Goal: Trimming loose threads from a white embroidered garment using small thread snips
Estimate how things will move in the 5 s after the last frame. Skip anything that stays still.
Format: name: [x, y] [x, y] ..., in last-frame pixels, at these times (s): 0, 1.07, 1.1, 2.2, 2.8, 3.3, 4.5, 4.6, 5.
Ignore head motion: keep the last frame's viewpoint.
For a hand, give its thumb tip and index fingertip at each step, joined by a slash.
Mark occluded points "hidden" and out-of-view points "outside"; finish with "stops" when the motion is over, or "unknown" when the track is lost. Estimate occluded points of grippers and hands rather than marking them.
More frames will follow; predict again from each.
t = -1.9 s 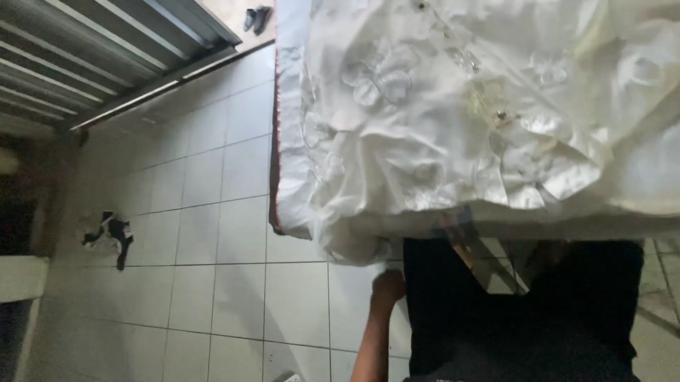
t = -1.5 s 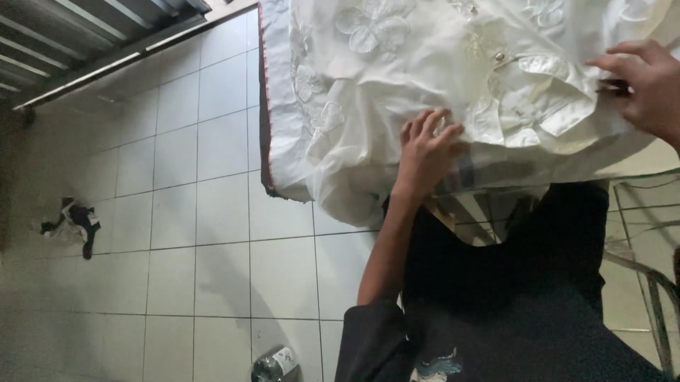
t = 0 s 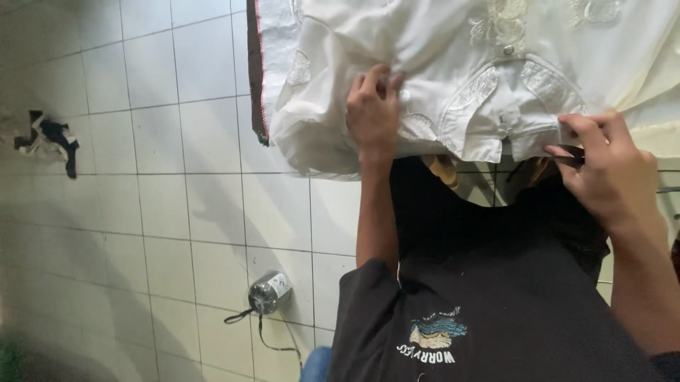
white embroidered blouse: [473, 48] [471, 9] [471, 6] [477, 21] [480, 8] [477, 18] [459, 60] [460, 59] [470, 53]
small black thread snips: [571, 155] [430, 61] [427, 59] [553, 100] [601, 15] [590, 25] [600, 101] [597, 116] [563, 140]
left hand: [401, 78]/[387, 71] [387, 59]/[383, 61] [385, 59]/[381, 61] [461, 99]/[452, 92] [448, 23]/[441, 39] [452, 71]/[452, 59] [424, 168]/[447, 159] [435, 176]/[449, 160] [458, 147]/[459, 133]
right hand: [551, 154]/[566, 120] [428, 79]/[432, 48] [423, 80]/[430, 50] [536, 114]/[566, 74] [579, 16]/[591, 8] [572, 26]/[584, 14] [575, 86]/[599, 67] [572, 99]/[596, 82] [547, 144]/[555, 132]

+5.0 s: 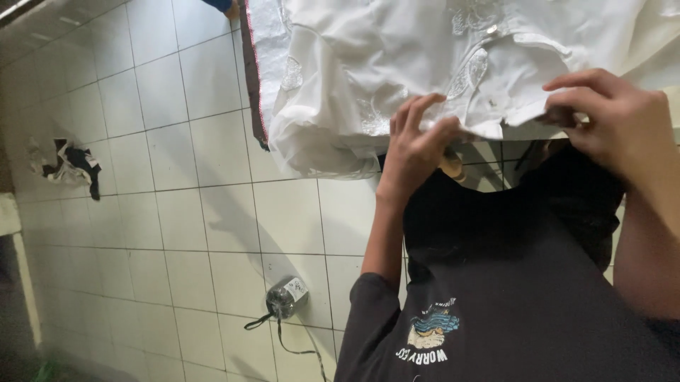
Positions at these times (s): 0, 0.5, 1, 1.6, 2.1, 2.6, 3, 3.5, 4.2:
white embroidered blouse: [462, 42] [477, 15] [472, 9] outside outside outside outside [472, 1] outside
small black thread snips: [558, 116] [580, 28] [580, 25] [571, 29] [546, 62] [520, 54] [562, 62] [612, 94] [536, 111]
left hand: [454, 133]/[453, 119] [451, 62]/[442, 59] [408, 66]/[408, 48] [522, 49]/[520, 47] [502, 43]/[499, 44] [504, 47]/[501, 48] [417, 92]/[429, 112] [300, 158]/[271, 168] [244, 205]/[249, 205]
right hand: [543, 122]/[549, 108] [542, 30]/[569, 18] [541, 28]/[568, 16] [541, 34]/[564, 20] [536, 75]/[554, 54] [514, 69]/[526, 49] [534, 94]/[566, 57] [513, 114]/[507, 97] [241, 196]/[251, 164]

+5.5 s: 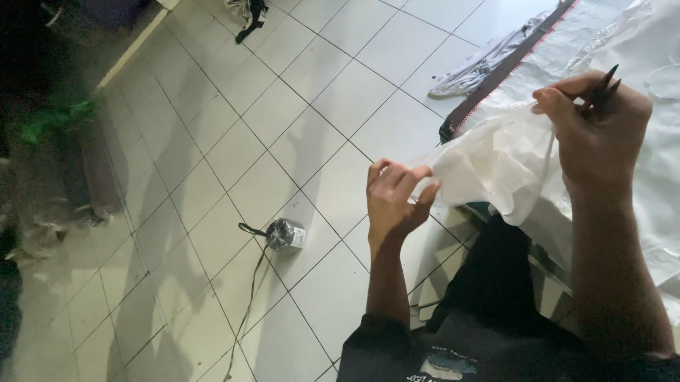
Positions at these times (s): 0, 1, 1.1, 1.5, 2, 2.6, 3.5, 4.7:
white embroidered blouse: [627, 159] outside outside outside outside outside outside outside
small black thread snips: [602, 91] [571, 106] [569, 108] [537, 109] [538, 107] [595, 122] [573, 177] [585, 169]
left hand: [436, 181]/[428, 176] [544, 176]/[540, 173] [543, 179]/[544, 179] [510, 181]/[508, 174] [494, 167]/[495, 165] [546, 178]/[541, 183] [557, 159]/[558, 160] [553, 157]/[552, 159]
right hand: [539, 87]/[543, 94] [539, 85]/[543, 99] [537, 84]/[544, 95] [509, 87]/[516, 96] [514, 85]/[522, 92] [568, 96]/[582, 105] [563, 185]/[578, 180] [571, 176]/[592, 170]

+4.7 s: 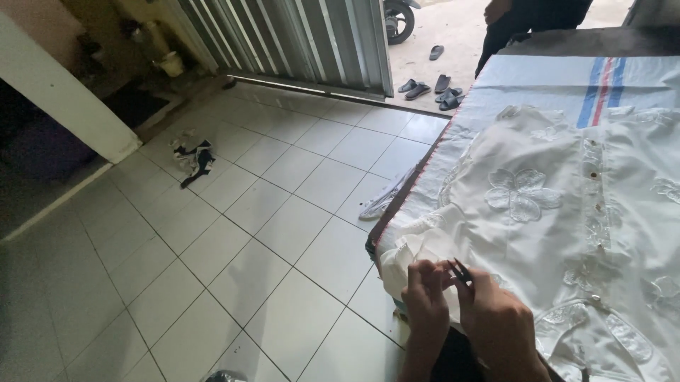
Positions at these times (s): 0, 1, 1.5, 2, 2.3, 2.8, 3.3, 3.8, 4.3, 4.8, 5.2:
white embroidered blouse: [584, 218] [588, 217] [606, 222] [620, 236] [618, 239] [626, 236] [606, 251] [597, 241] [614, 256] [613, 250] [617, 246]
small black thread snips: [462, 274] [469, 292] [467, 301] [460, 301] [457, 303] [452, 306] [586, 349] outside outside outside outside
left hand: [437, 268]/[439, 269] [410, 280]/[410, 284] [446, 296]/[440, 292] [434, 288]/[434, 290] [441, 288]/[431, 290] [421, 286]/[425, 285] [423, 292]/[404, 282] outside/[600, 366] [495, 302]/[493, 300] [584, 290]/[578, 273] [573, 306]/[567, 298]
right hand: [455, 281]/[467, 274] [448, 288]/[455, 286] [449, 298]/[455, 300] [445, 299]/[452, 296] [442, 300]/[447, 292] [443, 304]/[441, 283] [570, 339]/[566, 328] outside outside outside outside

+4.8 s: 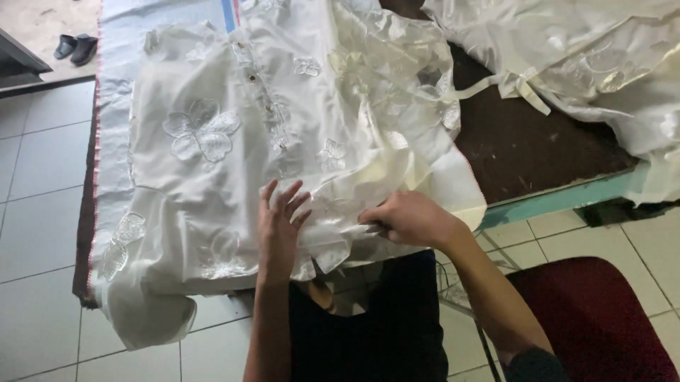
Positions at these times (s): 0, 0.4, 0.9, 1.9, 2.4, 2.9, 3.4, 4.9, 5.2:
white embroidered blouse: [282, 143] [281, 139] [284, 170] [281, 157] [270, 149] [263, 149] [265, 142] [317, 188] [321, 189]
small black thread snips: [377, 226] [400, 231] [345, 208] [382, 222] [384, 240] [402, 232] hidden [497, 227] [489, 239]
left hand: [278, 196]/[276, 179] [290, 208]/[286, 203] [356, 245]/[354, 236] [339, 218]/[341, 217] [343, 245]/[348, 239] [329, 250]/[338, 241] [338, 258]/[346, 249] unknown
right hand: [380, 233]/[371, 226] [382, 247]/[372, 220] [316, 217]/[329, 189] [351, 215]/[348, 217] [342, 231]/[345, 235] [368, 224]/[372, 222] [350, 253]/[349, 244] [497, 229]/[482, 218] [475, 243]/[469, 230]

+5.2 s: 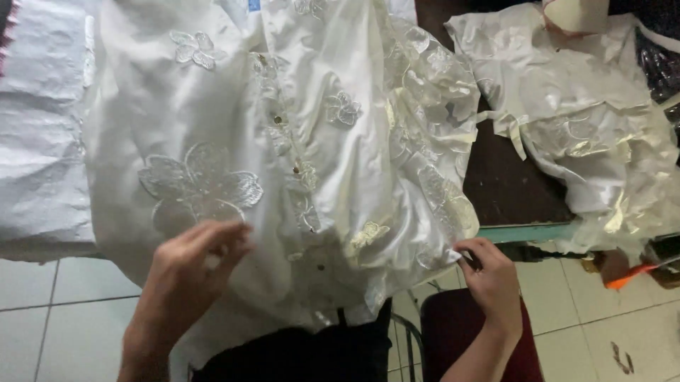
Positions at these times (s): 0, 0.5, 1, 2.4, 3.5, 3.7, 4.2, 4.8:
white embroidered blouse: [297, 170] [307, 145] [294, 160] [291, 154] [293, 156] [293, 152] [287, 144] [291, 148]
small black thread snips: [470, 258] [454, 272] [286, 115] [260, 95] [261, 90] [274, 73] [307, 67] [268, 72]
left hand: [248, 248]/[243, 228] [258, 107]/[252, 103] [241, 91]/[238, 97] [232, 77]/[230, 83] [241, 72]/[237, 80] [195, 67]/[200, 60] [235, 54]/[243, 37] [239, 75]/[223, 33]
right hand: [455, 259]/[453, 246] [443, 275]/[439, 265] [281, 132]/[289, 123] [255, 105]/[262, 100] [258, 96]/[265, 95] [275, 87]/[279, 84] [297, 69]/[304, 73] [280, 79]/[260, 59]

